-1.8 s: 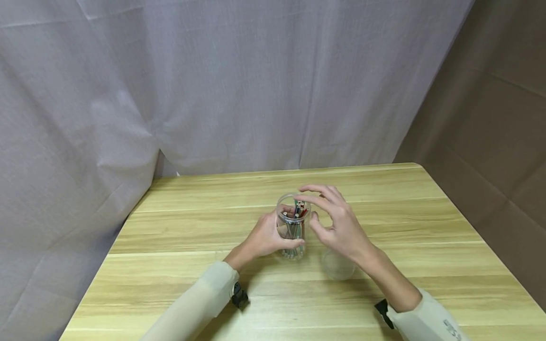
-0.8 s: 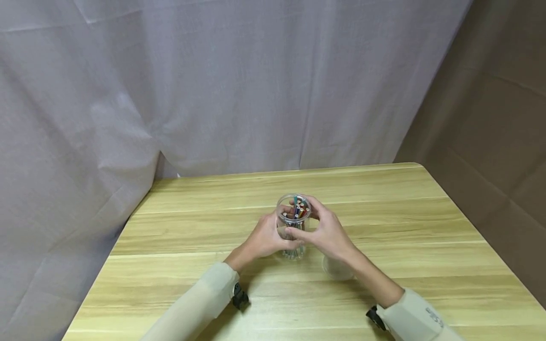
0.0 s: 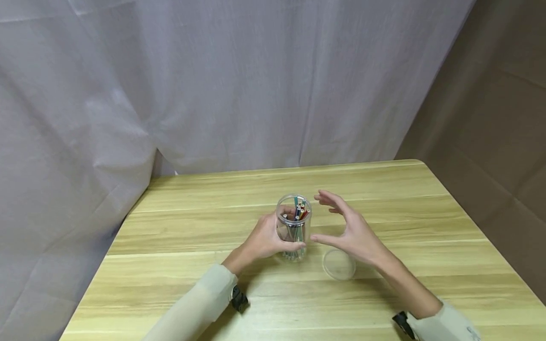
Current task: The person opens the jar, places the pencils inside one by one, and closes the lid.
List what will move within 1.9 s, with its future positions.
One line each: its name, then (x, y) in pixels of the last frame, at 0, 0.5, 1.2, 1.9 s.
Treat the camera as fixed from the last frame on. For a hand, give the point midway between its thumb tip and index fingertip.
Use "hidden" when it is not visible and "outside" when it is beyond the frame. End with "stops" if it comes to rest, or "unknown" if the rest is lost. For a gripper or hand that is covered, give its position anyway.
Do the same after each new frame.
round translucent plastic lid: (340, 264) (340, 264) (340, 261) (330, 195)
right hand: (323, 213) (345, 254) (345, 258) (334, 196)

